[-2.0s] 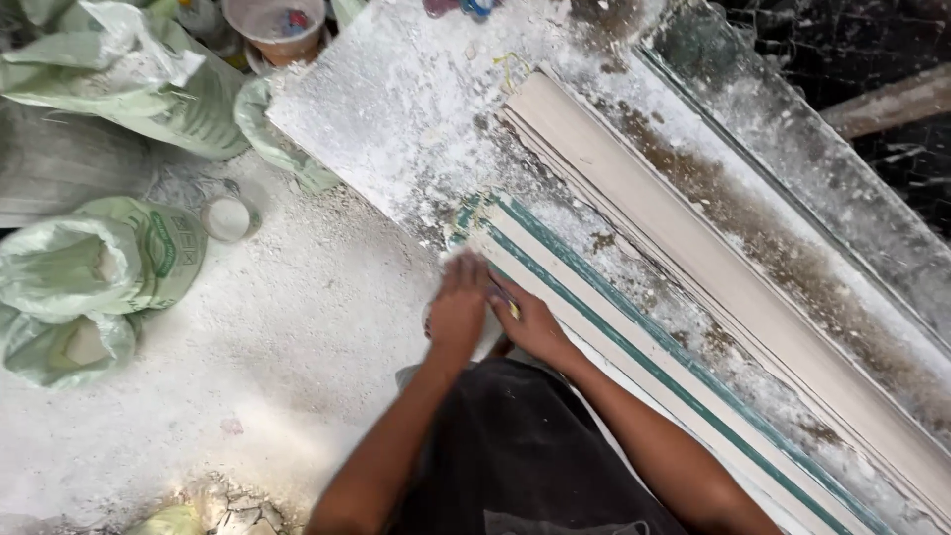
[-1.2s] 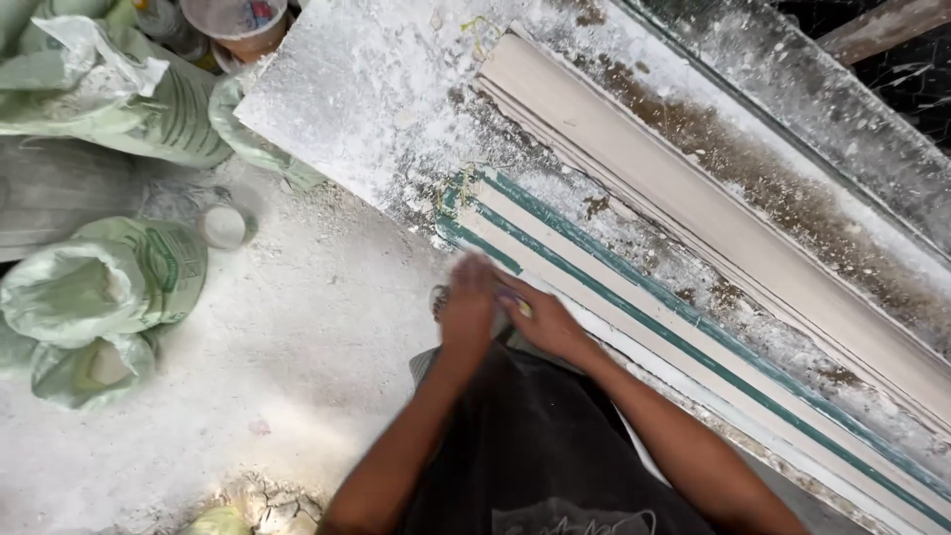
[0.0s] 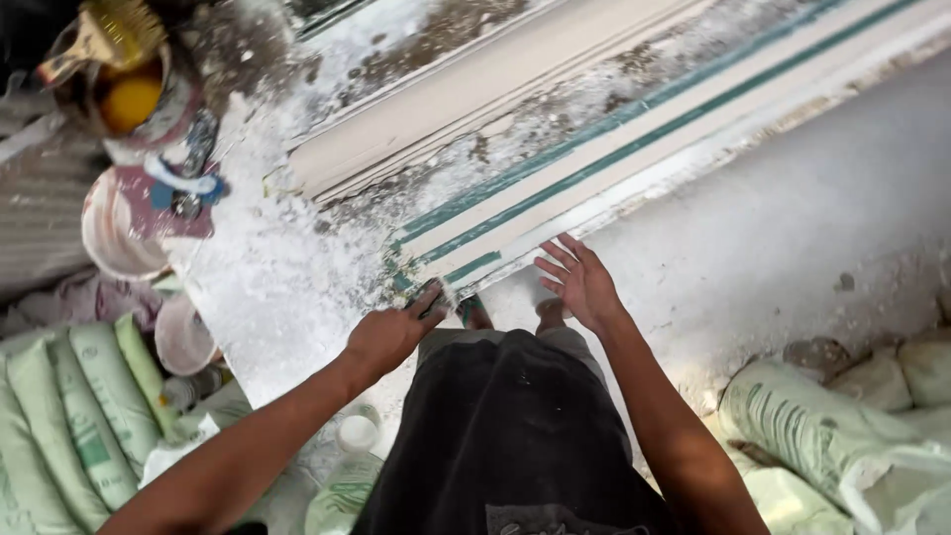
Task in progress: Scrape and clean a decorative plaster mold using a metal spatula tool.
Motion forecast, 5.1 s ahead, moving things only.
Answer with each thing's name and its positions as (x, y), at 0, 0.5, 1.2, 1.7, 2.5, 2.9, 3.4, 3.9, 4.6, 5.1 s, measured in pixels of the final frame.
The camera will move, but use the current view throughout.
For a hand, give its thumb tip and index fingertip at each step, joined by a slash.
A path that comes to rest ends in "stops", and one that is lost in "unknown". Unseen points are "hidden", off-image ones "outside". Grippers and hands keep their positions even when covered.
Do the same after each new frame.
metal spatula with purple and yellow handle: (431, 305) (429, 281) (550, 222) (480, 259) (580, 220) (615, 202) (708, 145) (613, 206) (714, 160) (704, 165)
left hand: (410, 327)/(444, 311) (400, 304)/(443, 291) (539, 244)/(553, 240) (457, 278)/(497, 264) (555, 242)/(596, 230) (595, 226)/(630, 214) (700, 160)/(696, 165) (592, 230)/(623, 211) (705, 177)/(715, 174) (692, 181)/(720, 170)
right hand: (581, 241)/(562, 233) (581, 277)/(565, 266) (584, 281)/(570, 276) (647, 280)/(635, 271) (731, 190)/(704, 188) (735, 208)/(715, 206) (713, 228)/(694, 225) (725, 234)/(706, 232) (746, 247)/(729, 243) (823, 222)/(800, 219)

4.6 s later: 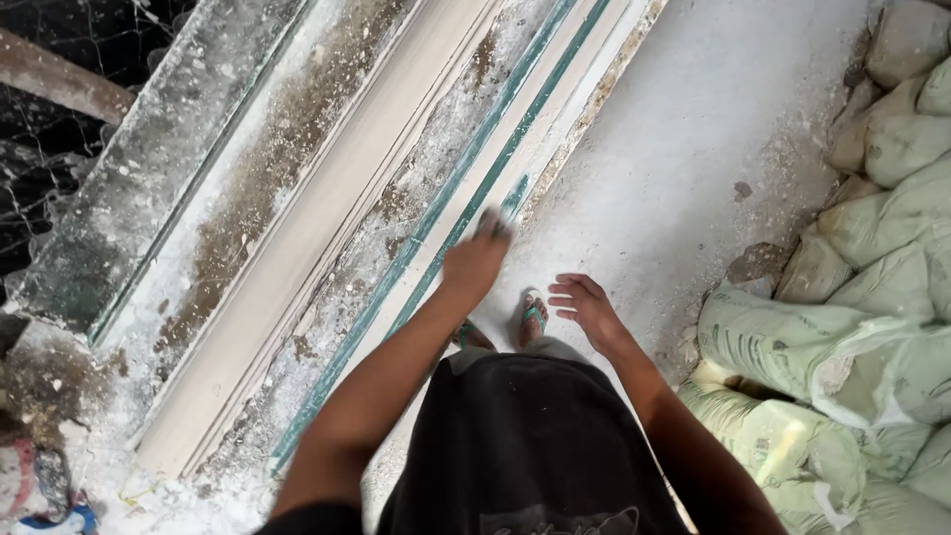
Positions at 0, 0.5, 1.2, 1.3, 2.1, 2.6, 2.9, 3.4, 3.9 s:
metal spatula with purple and yellow handle: (495, 226) (482, 247) (525, 233) (567, 144) (602, 39) (604, 89) outside (630, 83) (641, 40)
left hand: (495, 248)/(505, 234) (479, 270)/(500, 240) (515, 261)/(545, 228) (567, 173)/(575, 160) (605, 67)/(607, 71) (601, 117)/(620, 85) outside (620, 112)/(650, 76) (639, 62)/(658, 42)
right hand: (569, 281)/(559, 277) (616, 225)/(602, 224) (622, 122)/(604, 129) (623, 125)/(607, 130) (623, 138)/(606, 143) (720, 78)/(701, 88) (747, 4)/(726, 15) outside outside

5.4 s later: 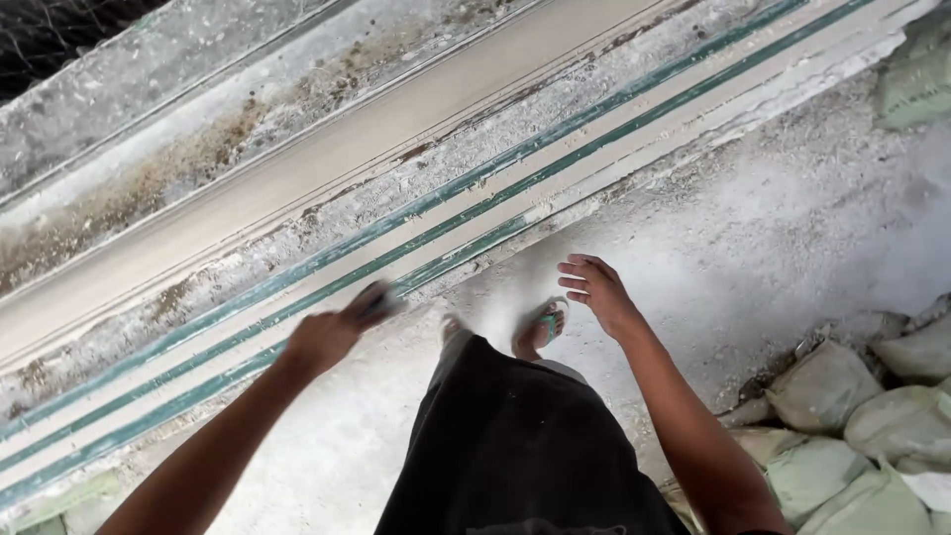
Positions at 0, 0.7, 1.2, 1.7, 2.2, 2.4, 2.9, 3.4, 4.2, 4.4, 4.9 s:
metal spatula with purple and yellow handle: (374, 305) (424, 282) (539, 230) (635, 202) (504, 307) (622, 257) (540, 262) (672, 194) (710, 150) (671, 174) (685, 196)
left hand: (341, 324)/(397, 308) (402, 300)/(443, 286) (517, 248)/(545, 242) (619, 221)/(625, 218) (477, 325)/(528, 307) (609, 279)/(635, 267) (522, 279)/(561, 261) (647, 217)/(667, 206) (707, 174)/(705, 161) (636, 205)/(667, 176) (657, 222)/(689, 208)
right hand: (580, 263)/(570, 258) (628, 267)/(616, 257) (602, 270)/(594, 262) (677, 261)/(662, 254) (725, 220)/(702, 218) (738, 212)/(718, 211) (750, 236)/(727, 233) (742, 230)/(721, 227) (745, 199)/(726, 196) (754, 240)/(734, 236) (766, 250)/(745, 245)

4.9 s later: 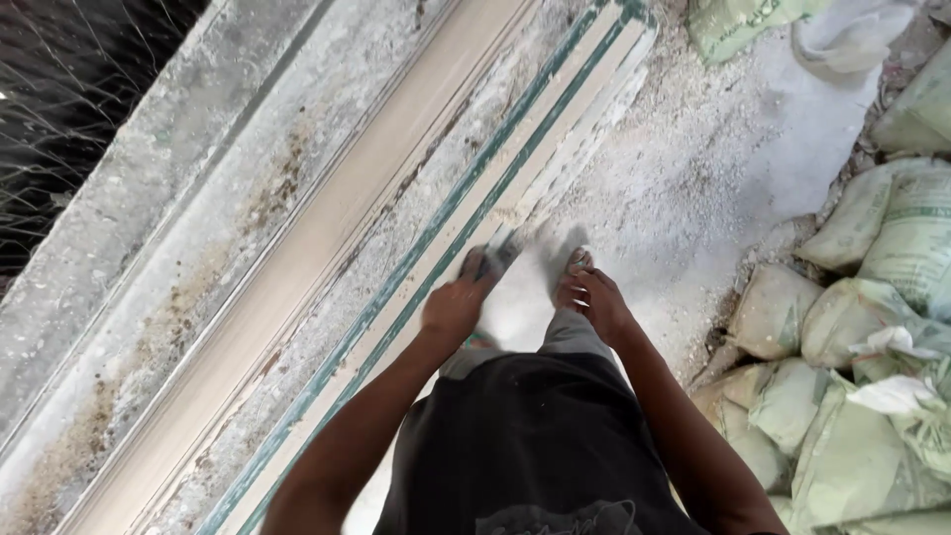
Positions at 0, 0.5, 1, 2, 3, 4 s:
metal spatula with purple and yellow handle: (487, 263) (430, 337) (505, 247) (451, 331) (573, 91) (541, 207)
left hand: (472, 297)/(496, 272) (411, 367)/(453, 334) (492, 280)/(507, 267) (456, 341)/(451, 321) (575, 106)/(574, 106) (540, 233)/(555, 213)
right hand: (583, 272)/(569, 268) (599, 185)/(591, 179) (551, 173)/(545, 186) (585, 173)/(572, 179) (636, 172)/(619, 176) (603, 185)/(588, 187)

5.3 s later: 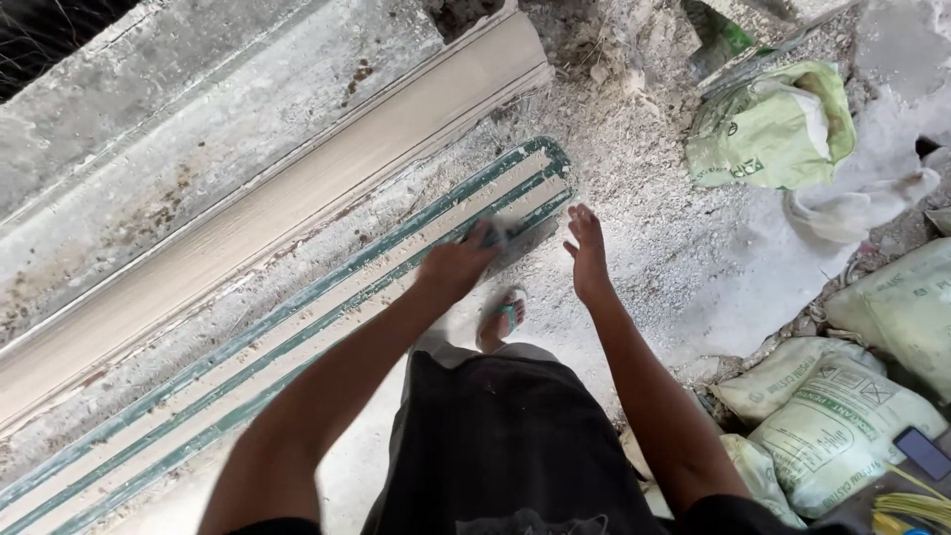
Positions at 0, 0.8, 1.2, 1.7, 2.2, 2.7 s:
metal spatula with purple and yellow handle: (489, 236) (486, 250) (523, 227) (526, 209) (337, 361) outside
left hand: (473, 266)/(502, 251) (477, 270)/(501, 264) (520, 248)/(532, 223) (529, 233)/(539, 208) (338, 388)/(327, 360) outside
right hand: (585, 216)/(578, 206) (591, 202)/(558, 202) (610, 224)/(581, 219) (595, 237)/(574, 233) (485, 260)/(485, 261) (293, 408)/(302, 404)

